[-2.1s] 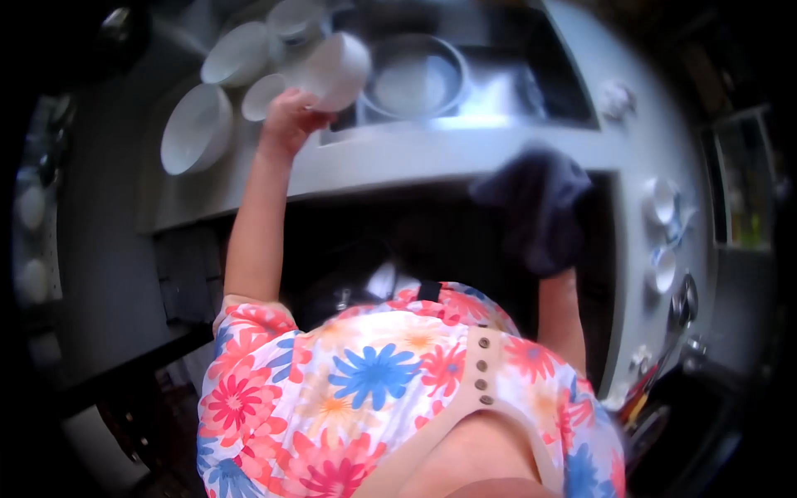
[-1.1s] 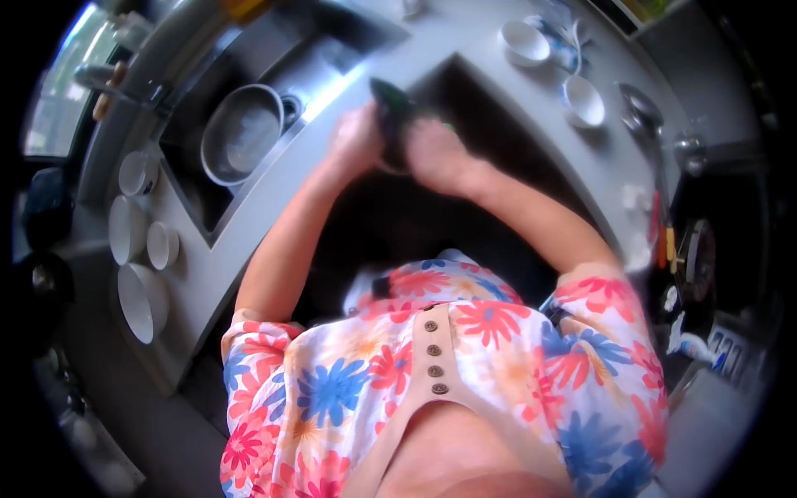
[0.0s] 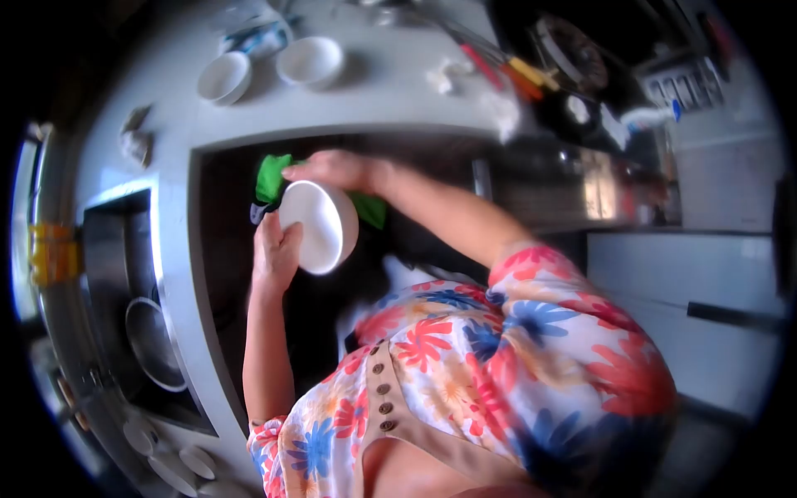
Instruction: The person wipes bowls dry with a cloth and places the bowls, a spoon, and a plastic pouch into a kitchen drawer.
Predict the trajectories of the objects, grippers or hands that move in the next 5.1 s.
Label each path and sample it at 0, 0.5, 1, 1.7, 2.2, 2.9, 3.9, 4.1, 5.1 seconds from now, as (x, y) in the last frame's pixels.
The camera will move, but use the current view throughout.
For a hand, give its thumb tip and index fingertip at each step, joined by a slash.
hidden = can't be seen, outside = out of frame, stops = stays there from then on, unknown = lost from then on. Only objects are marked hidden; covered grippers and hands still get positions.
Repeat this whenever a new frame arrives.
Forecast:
green and gray cloth: (274, 181) (369, 117) (423, 186) (298, 238) (223, 336) (159, 325) (254, 222) (224, 217) (240, 270)
small white bowl: (318, 227) (379, 179) (307, 51) (306, 64) stops
small white bowl: (198, 462) (198, 462) (198, 462) (198, 462) (203, 464) (173, 348) (214, 269) (217, 277) (202, 271)
left hand: (295, 228)/(294, 214) (343, 168)/(344, 153) (274, 65)/(275, 66) (146, 366)/(149, 359) (210, 464)/(212, 461) (195, 335)/(196, 323) (209, 263)/(199, 243) (202, 256)/(199, 240) (203, 266)/(197, 244)
right hand: (285, 173)/(290, 194) (388, 121)/(372, 143) (426, 157)/(410, 179) (286, 211)/(278, 229) (206, 322)/(206, 325) (148, 327)/(142, 313) (240, 221)/(243, 211) (228, 221)/(231, 211) (258, 274)/(259, 266)

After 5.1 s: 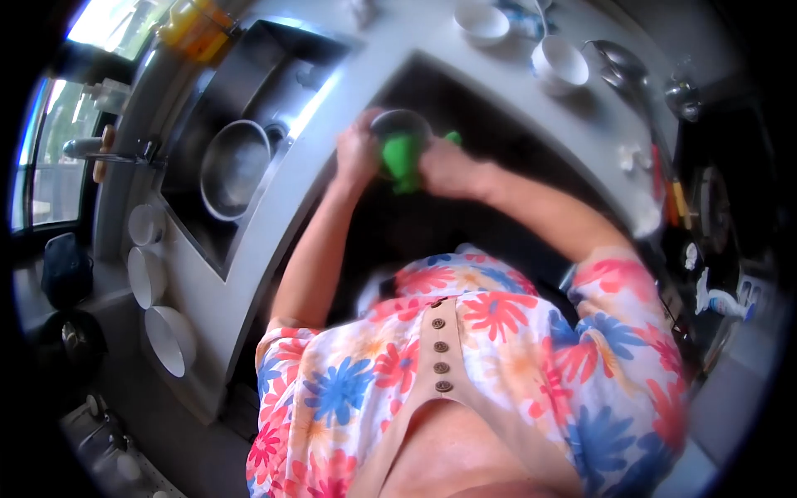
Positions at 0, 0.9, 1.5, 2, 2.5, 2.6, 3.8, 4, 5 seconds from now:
green and gray cloth: (402, 159) (510, 104) (513, 165) (585, 197) (603, 242) (604, 243) (520, 151) (545, 155) (599, 162)
small white bowl: (401, 129) (498, 166) (510, 148) (542, 134) (581, 128) (580, 127) (660, 121) stops
small white bowl: (146, 224) (146, 224) (146, 224) (146, 224) (146, 224) (146, 224) (172, 175) (180, 169) (185, 135)
left hand: (373, 131)/(382, 112) (480, 158)/(485, 145) (498, 136)/(505, 121) (539, 124)/(539, 113) (593, 122)/(581, 106) (591, 120)/(580, 108) (191, 186)/(193, 189) (182, 190)/(190, 198) (206, 141)/(212, 149)
right hand: (416, 175)/(420, 170) (505, 105)/(497, 112) (494, 203)/(499, 198) (577, 221)/(572, 220) (599, 250)/(593, 243) (602, 249)/(595, 244) (538, 124)/(514, 137) (559, 132)/(535, 144) (601, 157)/(592, 162)

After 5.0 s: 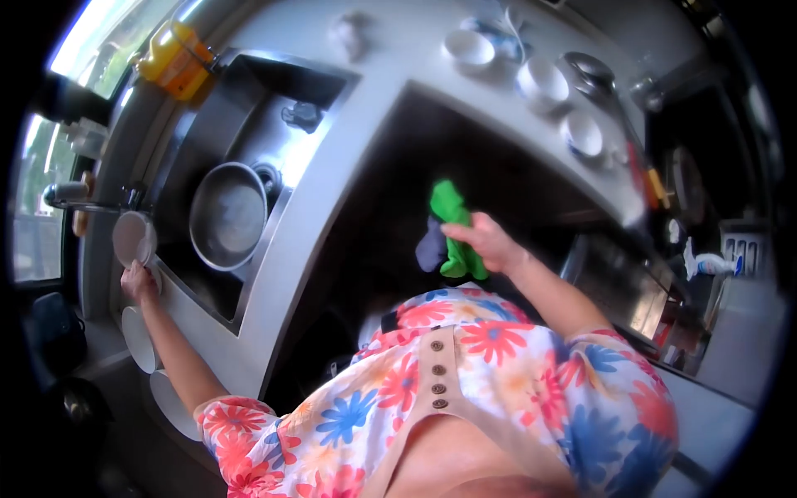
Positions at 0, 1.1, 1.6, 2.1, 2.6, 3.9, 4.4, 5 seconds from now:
green and gray cloth: (448, 230) (610, 171) (602, 148) (294, 142) (293, 201) (352, 128) (353, 159) (382, 147)
small white bowl: (133, 238) (545, 75) (291, 130) (250, 167) (297, 233) (383, 114) (368, 198) (331, 167)
left hand: (136, 260)/(141, 265) (471, 95)/(470, 102) (304, 143)/(313, 136) (289, 174)/(296, 162) (273, 218)/(273, 200) (344, 153)/(347, 137) (343, 198)/(346, 180) (356, 181)/(334, 151)
right hand: (446, 226)/(441, 231) (612, 147)/(605, 146) (616, 133)/(601, 129) (325, 206)/(300, 191) (262, 205)/(272, 198) (339, 186)/(345, 124) (356, 175)/(333, 159) (363, 154)/(370, 146)

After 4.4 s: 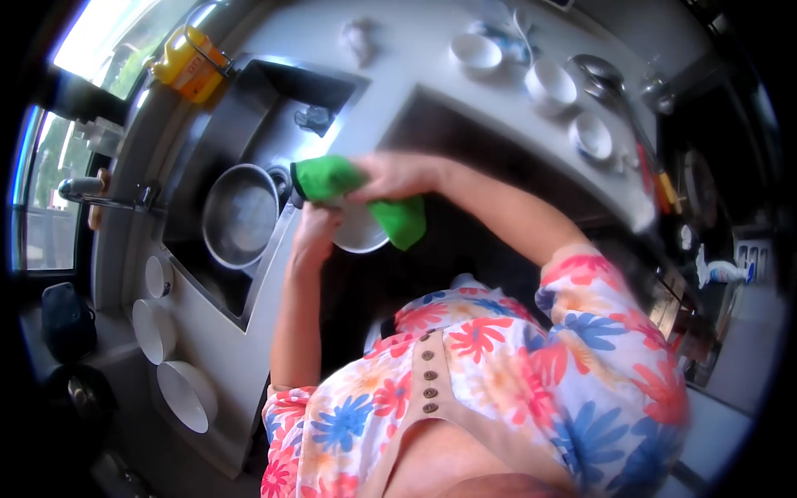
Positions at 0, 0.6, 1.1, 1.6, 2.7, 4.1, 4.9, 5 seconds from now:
green and gray cloth: (346, 184) (376, 167) (345, 184) (354, 192) (505, 185) (481, 216) (516, 128) (475, 107)
small white bowl: (360, 224) (362, 173) (378, 198) (348, 167) (458, 98) (564, 45) stops
small white bowl: (158, 275) (158, 275) (158, 275) (158, 275) (158, 275) (158, 275) (243, 182) (299, 149)
left hand: (339, 219)/(342, 201) (351, 203)/(330, 173) (327, 204)/(318, 185) (309, 203)/(291, 172) (459, 92)/(455, 82) (219, 168)/(224, 170) (256, 199)/(265, 193) (313, 168)/(323, 163)
right hand: (349, 201)/(328, 184) (358, 175)/(366, 165) (337, 192)/(331, 181) (331, 194)/(329, 183) (494, 177)/(487, 166) (496, 203)/(477, 203) (512, 147)/(511, 153) (473, 144)/(466, 137)

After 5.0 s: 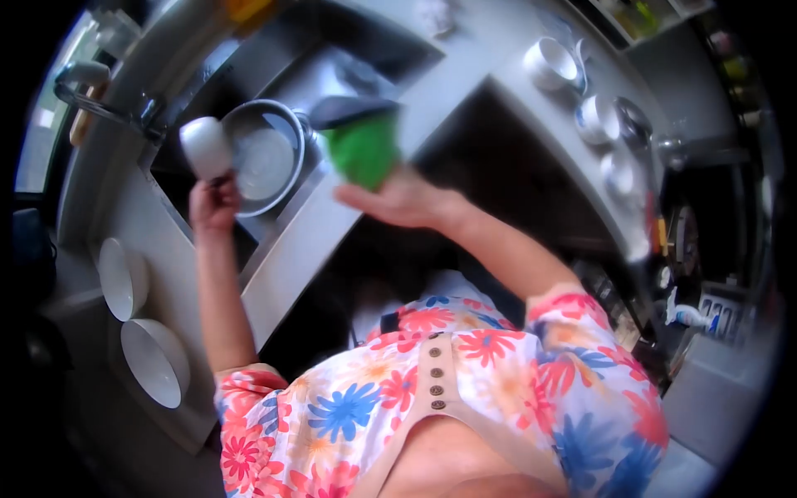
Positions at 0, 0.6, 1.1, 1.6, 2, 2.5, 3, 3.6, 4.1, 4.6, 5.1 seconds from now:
green and gray cloth: (360, 141) (288, 122) (294, 116) (250, 93) (222, 76) (296, 74) (504, 136) (624, 207) (592, 177) (627, 225) (642, 194)
small white bowl: (207, 148) (322, 180) (300, 179) (297, 159) (295, 141) (292, 115) (597, 159) (695, 255) (652, 207) (601, 144) (622, 228)
left hand: (215, 172)/(225, 167) (319, 179)/(324, 157) (275, 171)/(284, 159) (221, 127)/(203, 100) (185, 102)/(167, 81) (287, 108)/(265, 76) (517, 144)/(536, 100) (646, 216)/(670, 199) (619, 170)/(632, 153) (576, 149)/(568, 134) (602, 229)/(609, 223)
right hand: (339, 194)/(343, 178) (304, 125)/(288, 126) (311, 187)/(301, 151) (227, 82)/(207, 68) (202, 58)/(208, 36) (309, 74)/(318, 73) (513, 134)/(507, 105) (641, 212)/(632, 181) (606, 176)/(607, 162) (621, 227)/(618, 221) (643, 200)/(629, 200)

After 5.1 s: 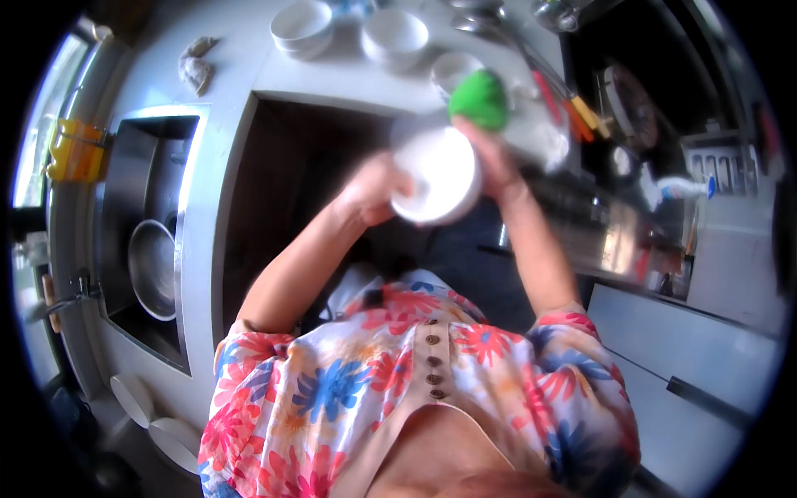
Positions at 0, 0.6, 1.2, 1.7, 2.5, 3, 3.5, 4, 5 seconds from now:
green and gray cloth: (474, 102) (512, 23) (458, 28) (458, 28) (458, 28) (458, 28) (458, 28) (458, 28) hidden
small white bowl: (453, 75) (453, 75) (463, 76) (486, 62) (460, 67) (472, 74) stops
small white bowl: (435, 174) (424, 185) (413, 131) (459, 97) (460, 91) (458, 93) (458, 93) (458, 93) hidden
white ceramic spoon: hidden (463, 79) (462, 78) (482, 63) (455, 71) (468, 72) (468, 72) hidden hidden
left hand: (412, 190)/(436, 169) (403, 182)/(416, 166) (401, 126)/(401, 119) (435, 84)/(430, 83) (434, 71)/(435, 72) (321, 162)/(326, 153) (270, 298)/(271, 282) (296, 391)/(292, 373) (231, 483)/(223, 481)
right hand: (462, 114)/(441, 126) (499, 47)/(517, 41) (485, 84)/(480, 87) (510, 71)/(502, 78) (488, 80)/(488, 88) (447, 131)/(423, 119) outside outside outside

